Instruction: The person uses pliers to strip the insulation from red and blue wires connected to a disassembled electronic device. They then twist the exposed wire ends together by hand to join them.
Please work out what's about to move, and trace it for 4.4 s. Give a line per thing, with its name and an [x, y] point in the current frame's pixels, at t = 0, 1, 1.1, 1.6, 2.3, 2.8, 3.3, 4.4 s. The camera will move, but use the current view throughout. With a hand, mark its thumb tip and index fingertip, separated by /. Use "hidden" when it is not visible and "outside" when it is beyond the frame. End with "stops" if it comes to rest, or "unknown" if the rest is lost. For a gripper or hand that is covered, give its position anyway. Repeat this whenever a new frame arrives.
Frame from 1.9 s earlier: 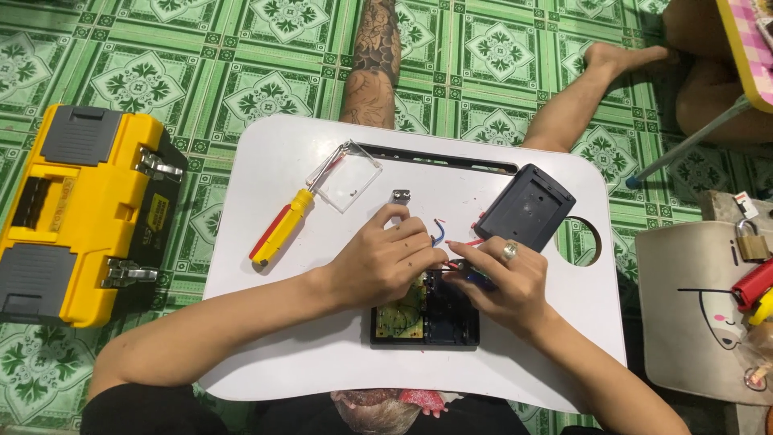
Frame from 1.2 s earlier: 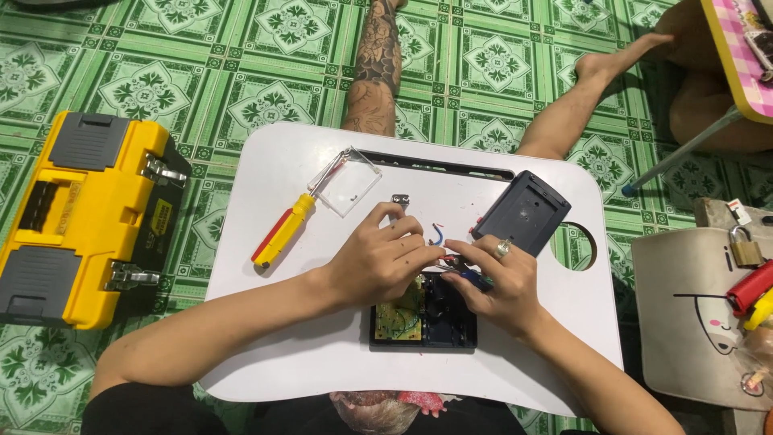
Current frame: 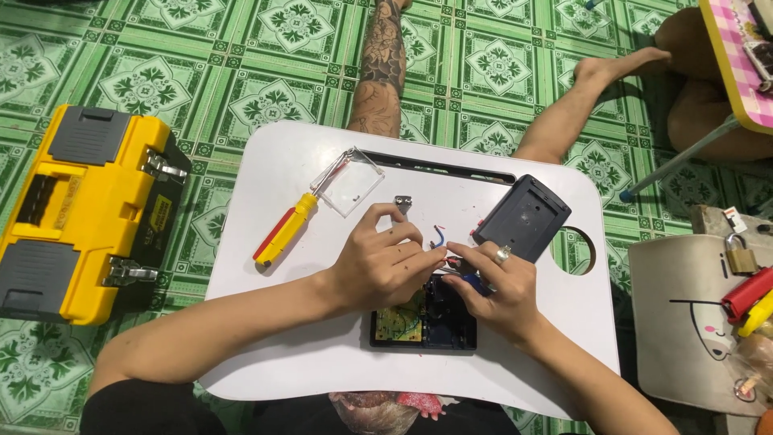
blue-handled cutting pliers: [471, 278] [471, 279] [471, 280] [471, 279] [473, 284] [474, 283] [489, 260] [462, 253]
short red wire: [453, 260] [455, 264] [455, 263] [455, 265] [453, 276] [453, 274] [445, 250] [454, 265]
left hand: [439, 256]/[445, 255] [441, 264]/[447, 261] [442, 264]/[446, 263] [440, 262]/[443, 262] [448, 267]/[440, 269] [450, 269]/[439, 268] [441, 250]/[441, 246] [449, 268]/[448, 267]
right hand: [446, 272]/[449, 244] [445, 275]/[446, 246] [448, 275]/[448, 248] [450, 274]/[450, 246] [446, 280]/[447, 249] [447, 282]/[450, 249] [469, 258]/[471, 226] [462, 276]/[453, 274]

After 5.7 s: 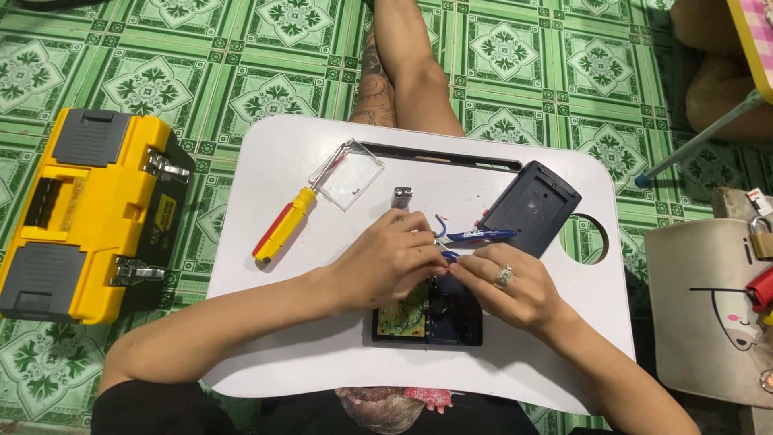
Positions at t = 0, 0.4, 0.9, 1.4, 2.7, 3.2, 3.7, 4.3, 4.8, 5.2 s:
left hand: [445, 268]/[437, 266] [455, 268]/[434, 265] [449, 268]/[432, 271] [457, 263]/[439, 258] [448, 264]/[437, 269] [444, 258]/[436, 259] [442, 250]/[435, 258] [437, 247]/[426, 259] [445, 253]/[428, 252] [444, 250]/[429, 248]
right hand: [460, 268]/[449, 272] [448, 276]/[452, 277] [452, 282]/[452, 281] [456, 273]/[452, 273] [457, 275]/[449, 290] [458, 266]/[452, 262] [461, 266]/[449, 259] [470, 269]/[459, 265] [469, 254]/[461, 245] [461, 278]/[462, 274]

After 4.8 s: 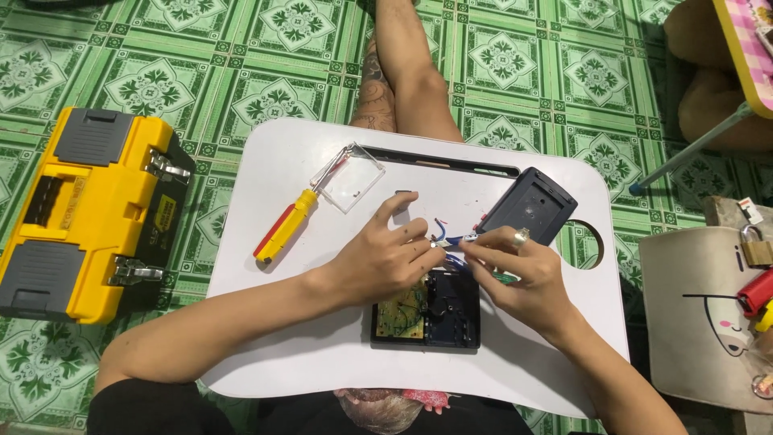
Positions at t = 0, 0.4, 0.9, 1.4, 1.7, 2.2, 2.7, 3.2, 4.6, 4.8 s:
left hand: [445, 257]/[428, 255] [444, 254]/[429, 251] [435, 232]/[426, 231] [433, 231]/[427, 231] [434, 235]/[428, 233] [437, 234]/[426, 238] [451, 244]/[434, 263] [437, 241]/[440, 255] [443, 246]/[441, 243] [438, 239]/[436, 235]
right hand: [468, 257]/[460, 249] [461, 281]/[461, 277] [476, 248]/[472, 240] [488, 226]/[482, 221] [484, 234]/[482, 229] [471, 306]/[478, 302] [767, 171]/[765, 159] [509, 276]/[513, 252] [483, 257]/[482, 254] [493, 249]/[493, 248]

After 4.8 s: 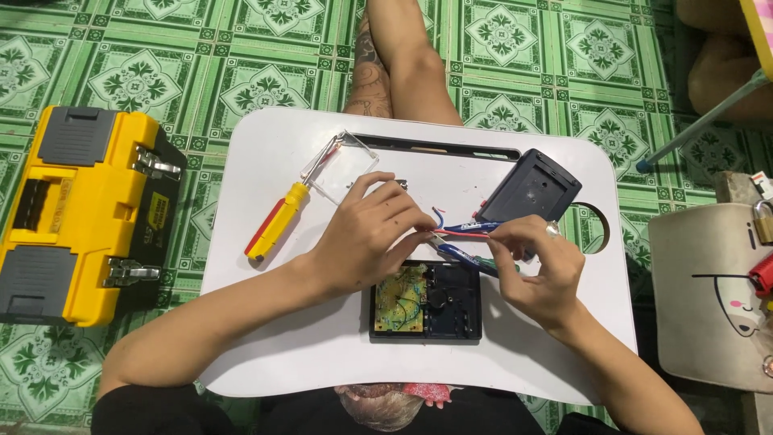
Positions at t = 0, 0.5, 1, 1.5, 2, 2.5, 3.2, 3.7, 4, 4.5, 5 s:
short red wire: [461, 234] [457, 235] [454, 247] [448, 250] [452, 230] [451, 229] [453, 240] [464, 229] [466, 231] [455, 227] [451, 223]
left hand: [434, 231]/[432, 227] [431, 230]/[429, 228] [440, 242]/[438, 241] [430, 249]/[427, 250] [419, 229]/[420, 229] [421, 227]/[422, 228] [422, 221]/[424, 222] [434, 225]/[430, 226] [435, 228]/[432, 228] [426, 226]/[427, 227] [421, 222]/[421, 224]
right hand: [492, 239]/[493, 238] [481, 239]/[491, 223] [465, 249]/[462, 244] [470, 247]/[463, 249] [496, 240]/[487, 246] [488, 237]/[475, 236] [496, 256]/[482, 258] unknown

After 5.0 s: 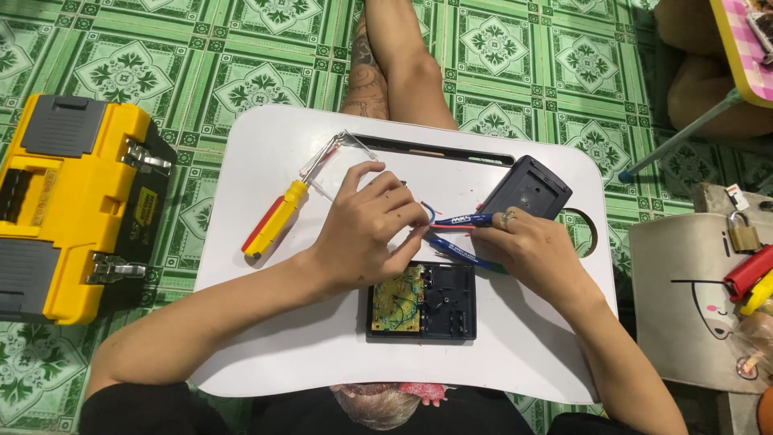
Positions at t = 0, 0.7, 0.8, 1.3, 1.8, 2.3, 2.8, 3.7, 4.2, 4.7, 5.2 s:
short red wire: [453, 226] [454, 228] [454, 228] [459, 228] [469, 230] [468, 234] [455, 239] [445, 257] stops
left hand: [423, 224]/[423, 225] [424, 224]/[423, 227] [425, 225]/[424, 228] [428, 224]/[427, 226] [439, 226]/[434, 230] [437, 231]/[432, 234] [444, 242]/[441, 243] [441, 259]/[438, 257] stops
right hand: [479, 235]/[481, 237] [476, 235]/[488, 238] [479, 237]/[488, 239] [497, 291]/[491, 278] [770, 159]/outside [541, 227]/[548, 205] [469, 248]/[466, 236] [453, 256]/[454, 257] stops

